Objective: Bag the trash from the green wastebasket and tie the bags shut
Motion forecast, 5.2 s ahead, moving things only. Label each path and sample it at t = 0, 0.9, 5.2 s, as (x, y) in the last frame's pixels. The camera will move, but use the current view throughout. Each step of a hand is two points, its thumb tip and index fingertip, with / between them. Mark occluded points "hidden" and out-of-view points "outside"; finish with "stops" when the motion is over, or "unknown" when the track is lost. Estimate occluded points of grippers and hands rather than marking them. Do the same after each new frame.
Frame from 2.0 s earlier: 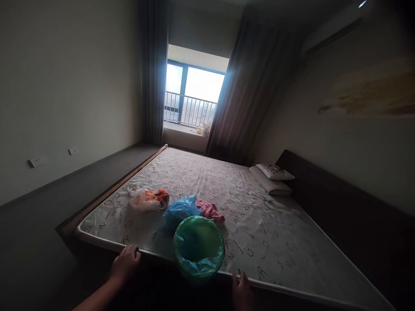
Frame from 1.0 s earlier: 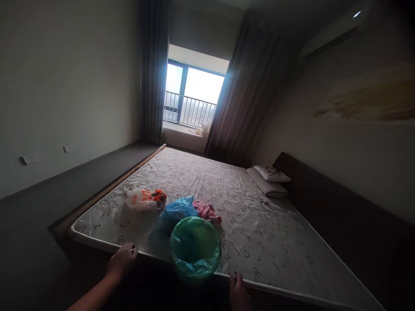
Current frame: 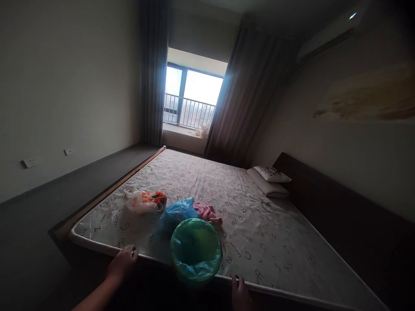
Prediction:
green plastic wastebasket: (196, 252) (196, 252) (189, 273)
blue trash bag with red drawstring: (196, 251) (196, 251) (191, 271)
left hand: (134, 250)/(136, 249) (134, 250)/(137, 251) (181, 248)/(178, 239)
right hand: (231, 276)/(230, 279) (232, 275)/(231, 277) (222, 273)/(217, 278)

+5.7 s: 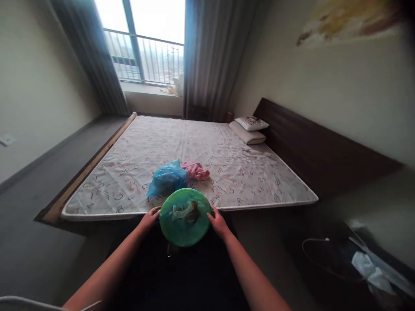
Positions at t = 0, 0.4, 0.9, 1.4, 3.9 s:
green plastic wastebasket: (185, 219) (185, 219) (181, 220) (175, 228) (180, 231)
blue trash bag with red drawstring: (185, 218) (193, 216) (195, 218) (188, 224) (177, 216)
left hand: (165, 208)/(162, 209) (170, 218)/(169, 212) (168, 213)/(168, 212) (164, 212)/(167, 210) (182, 239)/(186, 235)

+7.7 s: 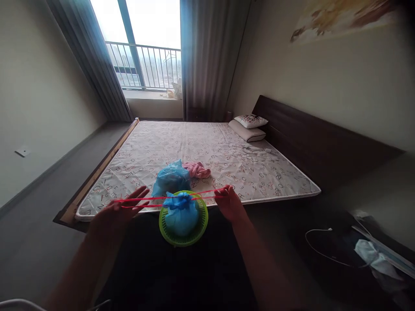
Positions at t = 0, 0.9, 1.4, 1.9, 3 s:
blue trash bag with red drawstring: (182, 214) (185, 224) (187, 221) (181, 213) (186, 220)
left hand: (125, 199)/(122, 209) (176, 208)/(177, 216) (184, 220)/(185, 217) (201, 230)/(196, 238) (177, 207)/(179, 213)
right hand: (230, 185)/(225, 188) (175, 215)/(177, 210) (195, 193)/(200, 194) (199, 195)/(198, 186) (187, 210)/(184, 208)

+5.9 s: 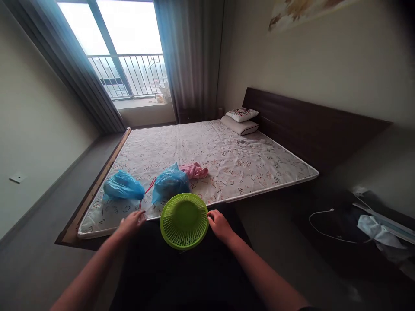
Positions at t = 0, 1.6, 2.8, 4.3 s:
green plastic wastebasket: (185, 221) (185, 222) (211, 182) (211, 182)
left hand: (146, 224)/(147, 219) (140, 231)/(143, 229) stops

